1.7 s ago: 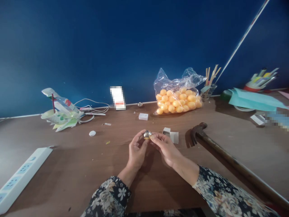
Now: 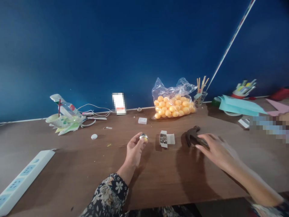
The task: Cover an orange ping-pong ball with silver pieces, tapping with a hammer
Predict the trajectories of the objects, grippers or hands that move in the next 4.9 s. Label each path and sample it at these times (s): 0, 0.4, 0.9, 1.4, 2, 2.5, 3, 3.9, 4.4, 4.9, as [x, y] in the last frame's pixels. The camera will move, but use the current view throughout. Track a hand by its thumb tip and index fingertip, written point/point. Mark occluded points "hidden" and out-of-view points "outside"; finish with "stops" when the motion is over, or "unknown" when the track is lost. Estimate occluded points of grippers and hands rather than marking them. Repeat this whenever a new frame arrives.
claw hammer with wooden handle: [212, 152] [213, 152] [194, 163] [181, 163] [181, 159] [180, 162] [181, 162] [178, 163] [184, 161] [181, 162]
left hand: [143, 138]/[141, 134] [144, 139]/[143, 134] [150, 143]/[146, 134] [151, 144]/[147, 135] [150, 143]/[146, 134] [149, 143]/[146, 134] [151, 144]/[147, 135] [147, 142]/[148, 136] [147, 142]/[147, 134] [146, 141]/[149, 138]
right hand: [197, 144]/[197, 139] [209, 148]/[206, 141] [186, 162]/[188, 169] [173, 160]/[170, 156] [173, 159]/[171, 156] [173, 158]/[173, 162] [174, 163]/[173, 164] [171, 160]/[170, 163] [177, 161]/[177, 167] [173, 162]/[172, 162]

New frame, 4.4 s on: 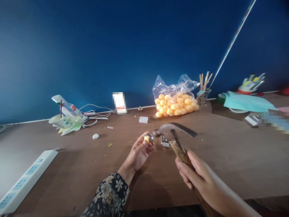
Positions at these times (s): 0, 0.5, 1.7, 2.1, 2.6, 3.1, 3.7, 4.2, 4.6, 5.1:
claw hammer with wooden handle: [186, 162] [183, 162] [178, 162] [177, 162] [177, 161] [177, 161] [178, 161] [178, 161] [177, 162] [181, 160]
right hand: [179, 161]/[179, 168] [174, 163]/[173, 163] [170, 160]/[171, 164] stops

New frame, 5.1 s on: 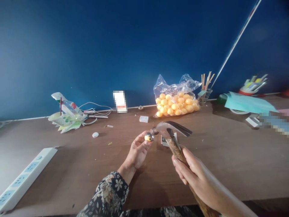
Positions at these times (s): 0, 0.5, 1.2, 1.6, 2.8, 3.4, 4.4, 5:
claw hammer with wooden handle: [182, 160] [182, 160] [177, 163] [182, 161] [217, 148] stops
left hand: [148, 141]/[146, 133] [149, 143]/[148, 133] [146, 140]/[145, 134] [145, 138]/[144, 135] [140, 135]/[145, 134] [139, 135]/[145, 134] [143, 135]/[147, 136] [147, 140]/[146, 134]
right hand: [174, 160]/[174, 162] [175, 161]/[175, 163] [170, 162]/[170, 164] [174, 161]/[175, 165] [208, 140]/[206, 133] [209, 141]/[203, 133] [169, 134]/[167, 136] [154, 135]/[154, 138]

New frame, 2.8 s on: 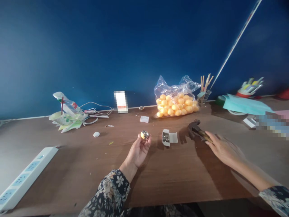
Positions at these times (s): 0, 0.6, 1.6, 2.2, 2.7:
orange ping-pong ball with silver studs: [144, 136] [145, 135] [148, 136] [150, 137] [150, 138]
left hand: [141, 135]/[146, 134] [140, 135]/[146, 134] [144, 134]/[149, 135] [149, 139]/[148, 133] [152, 142]/[148, 134]
right hand: [208, 140]/[206, 133] [209, 141]/[203, 133] [170, 134]/[167, 135] [156, 134]/[156, 137] [155, 136]/[155, 138]

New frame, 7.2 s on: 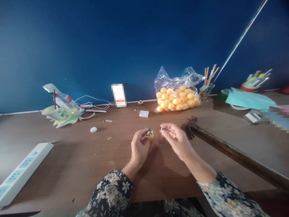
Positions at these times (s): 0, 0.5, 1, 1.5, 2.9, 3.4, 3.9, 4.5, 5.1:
claw hammer with wooden handle: [220, 146] [219, 146] [205, 161] [187, 159] [185, 156] [178, 159] [202, 152] [221, 141] [223, 145]
right hand: [163, 130]/[163, 128] [207, 137]/[203, 129] [196, 152]/[192, 157] [178, 155]/[177, 162] [176, 149]/[175, 158] [172, 153]/[172, 159] [188, 144]/[186, 145] [206, 131]/[205, 127] [181, 127]/[180, 127]

